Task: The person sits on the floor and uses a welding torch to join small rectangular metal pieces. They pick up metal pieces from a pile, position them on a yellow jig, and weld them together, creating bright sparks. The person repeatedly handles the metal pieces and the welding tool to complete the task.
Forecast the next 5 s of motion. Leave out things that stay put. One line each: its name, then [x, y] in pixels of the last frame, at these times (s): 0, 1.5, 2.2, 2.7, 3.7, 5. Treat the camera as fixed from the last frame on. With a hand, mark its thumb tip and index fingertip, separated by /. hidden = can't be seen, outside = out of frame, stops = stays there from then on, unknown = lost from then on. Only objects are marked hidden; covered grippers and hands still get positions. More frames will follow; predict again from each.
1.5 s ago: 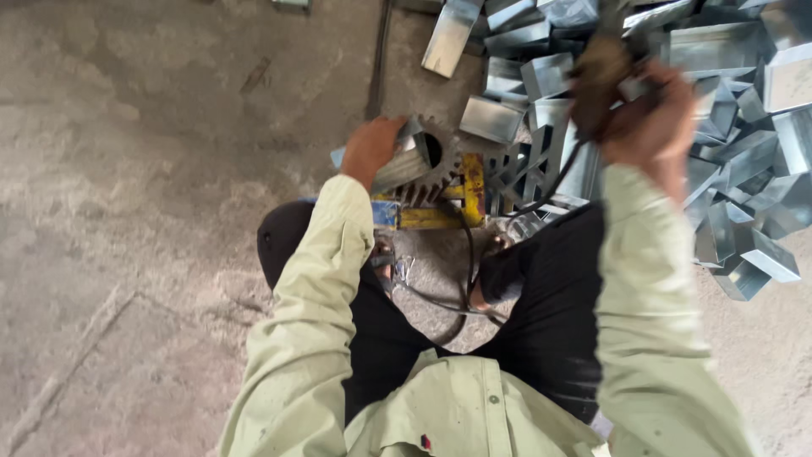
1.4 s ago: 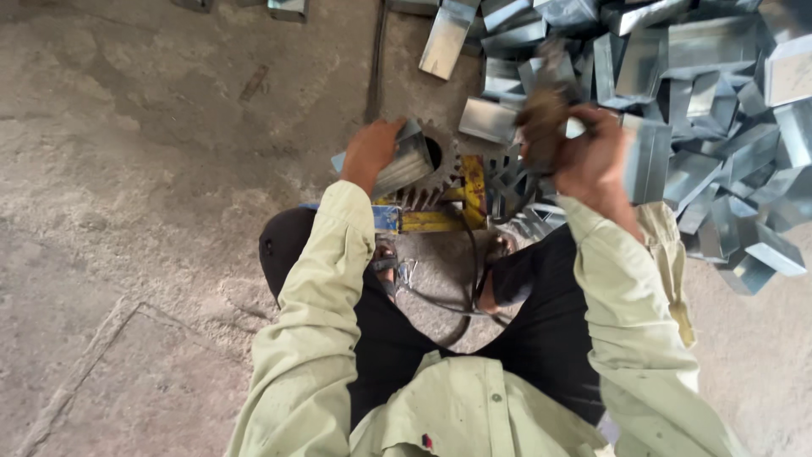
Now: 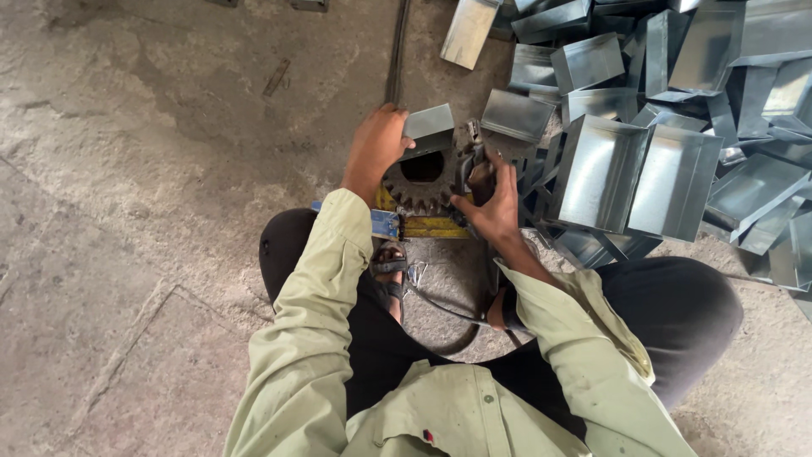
rectangular galvanized metal box: [414, 131] [413, 131] [403, 134] [406, 122] [452, 129] [438, 144]
welding electrode holder with cable: [477, 163] [470, 163] [485, 152] [487, 154] [544, 162] [495, 154]
left hand: [411, 144]/[405, 121] [404, 143]/[400, 105] [393, 117]/[395, 141] [402, 119]/[403, 118] [437, 120]/[440, 105] [426, 99]/[430, 91]
right hand: [455, 199]/[491, 152] [452, 195]/[477, 148] [458, 184]/[503, 139] [468, 187]/[505, 144] [563, 145]/[535, 153] [475, 181]/[510, 135]

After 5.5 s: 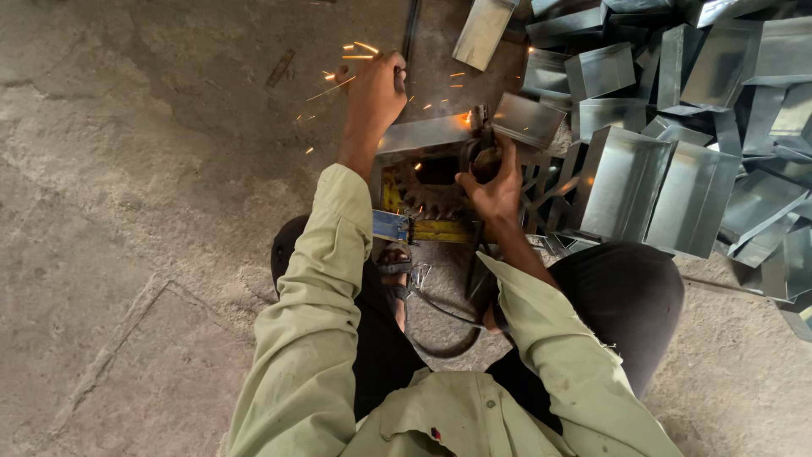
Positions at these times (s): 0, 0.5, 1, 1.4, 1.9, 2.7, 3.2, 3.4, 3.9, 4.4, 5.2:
rectangular galvanized metal box: [422, 137] [422, 137] [422, 137] [422, 137] [422, 137] [422, 137] [443, 132] [442, 133] [441, 138] [438, 139] [443, 124]
welding electrode holder with cable: [482, 149] [473, 146] [484, 149] [496, 143] [485, 148] [505, 147] [518, 147] [518, 152] [527, 154] [519, 149] [498, 165]
left hand: [399, 76]/[401, 70] [386, 84]/[389, 79] [395, 77]/[396, 75] [407, 72]/[408, 76] [406, 75]/[410, 77] [411, 75]/[408, 77] [441, 161]/[442, 104] [431, 148]/[434, 126] [446, 141]/[446, 122] [423, 124]/[428, 119] [439, 128]/[433, 104]
right hand: [459, 175]/[495, 132] [452, 171]/[482, 130] [467, 167]/[494, 135] [471, 168]/[509, 128] [463, 177]/[502, 130] [466, 179]/[500, 135] [514, 171]/[526, 139] [522, 171]/[523, 142] [530, 171]/[535, 150] [510, 169]/[528, 140] [477, 191]/[513, 153]

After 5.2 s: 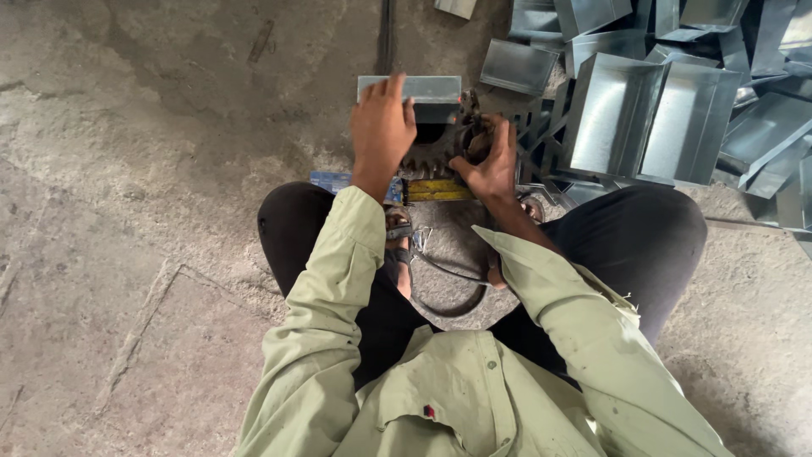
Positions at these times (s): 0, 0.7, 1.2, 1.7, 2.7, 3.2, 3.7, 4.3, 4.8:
welding electrode holder with cable: [473, 132] [480, 133] [478, 134] [485, 135] [481, 134] [480, 133] [498, 131] [518, 129] [554, 112]
left hand: [408, 102]/[398, 77] [375, 74]/[364, 56] [378, 78]/[369, 65] [377, 79]/[368, 66] [377, 77]/[369, 64] [376, 77]/[367, 63] [375, 74]/[365, 59] [427, 189]/[426, 187] [423, 207]/[422, 205]
right hand: [456, 161]/[487, 117] [458, 162]/[486, 116] [458, 162]/[485, 119] [495, 144]/[483, 133] [464, 162]/[491, 118] [467, 162]/[491, 120] [468, 161]/[498, 117] [508, 156]/[536, 116] [555, 131]/[562, 101]

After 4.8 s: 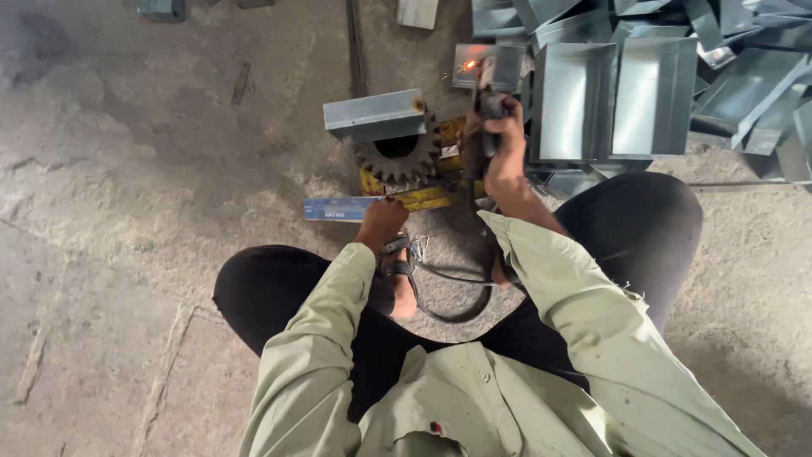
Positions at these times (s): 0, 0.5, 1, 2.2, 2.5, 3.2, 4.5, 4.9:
welding electrode holder with cable: [487, 108] [504, 85] [517, 108] [451, 97] [430, 80] [439, 79] [475, 110] [486, 222]
long welding rod: hidden hidden [444, 256] [309, 89] [302, 81] [289, 90] [342, 65] [387, 174]
left hand: [396, 216]/[395, 215] [438, 220]/[449, 211] [410, 256]/[423, 246] [308, 87]/[301, 84] [304, 84]/[297, 79] [301, 81]/[292, 82] [270, 86]/[244, 61] [165, 113]/[158, 91]
right hand: [490, 126]/[494, 95] [505, 121]/[495, 84] [517, 98]/[498, 96] [455, 139]/[447, 137] [432, 124]/[405, 118] [437, 119]/[435, 122] [461, 156]/[477, 115] [479, 256]/[511, 205]

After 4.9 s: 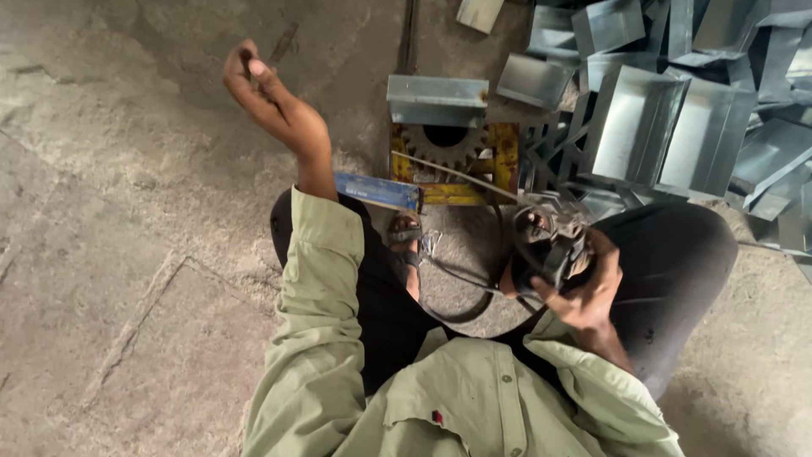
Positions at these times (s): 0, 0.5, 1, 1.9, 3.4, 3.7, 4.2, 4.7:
welding electrode holder with cable: [554, 242] [516, 267] [514, 250] [567, 236] hidden [569, 246] [588, 262] [588, 253]
long welding rod: [459, 175] [475, 218] [473, 202] [523, 190] hidden [541, 186] [521, 160] [515, 153]
left hand: [255, 71]/[251, 46] [265, 62]/[273, 41] [274, 67]/[280, 50] [281, 68]/[295, 54] [304, 69]/[316, 59] [300, 76]/[312, 66] [300, 69]/[313, 62] [296, 72]/[308, 67]
right hand: [538, 275]/[587, 231] [506, 285]/[522, 246] [501, 273]/[525, 231] [538, 250]/[585, 222] [521, 258]/[563, 224] [540, 258]/[594, 231] [544, 285]/[617, 263] [545, 270]/[588, 266]

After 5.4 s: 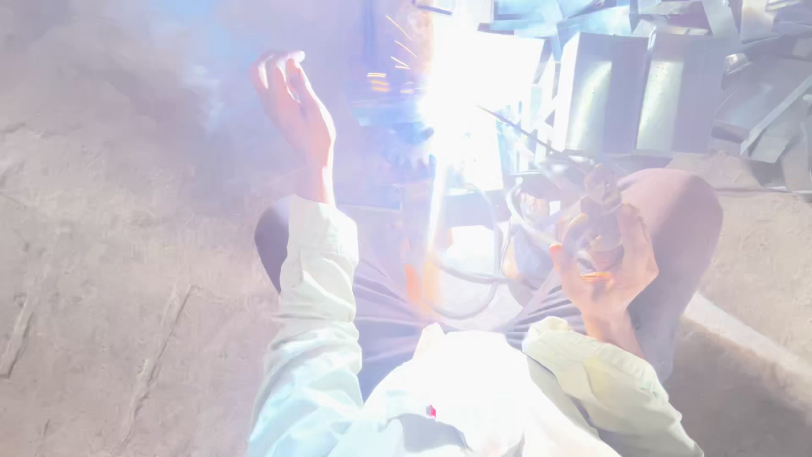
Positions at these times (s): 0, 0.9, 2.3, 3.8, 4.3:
rectangular galvanized metal box: [400, 99] [400, 99] [400, 99] [400, 99] [426, 105]
welding electrode holder with cable: [594, 226] [544, 123] [486, 164] [506, 161] [663, 78]
long welding rod: [523, 133] [443, 73] [392, 118] [408, 107] outside
left hand: [289, 62]/[298, 57] [259, 92]/[258, 77] [233, 101]/[238, 86] [245, 97]/[244, 80] [422, 110]/[428, 120]
right hand: [557, 238]/[572, 240] [524, 165]/[570, 93] [473, 196]/[491, 143] [484, 191]/[518, 139] [594, 130]/[710, 70]

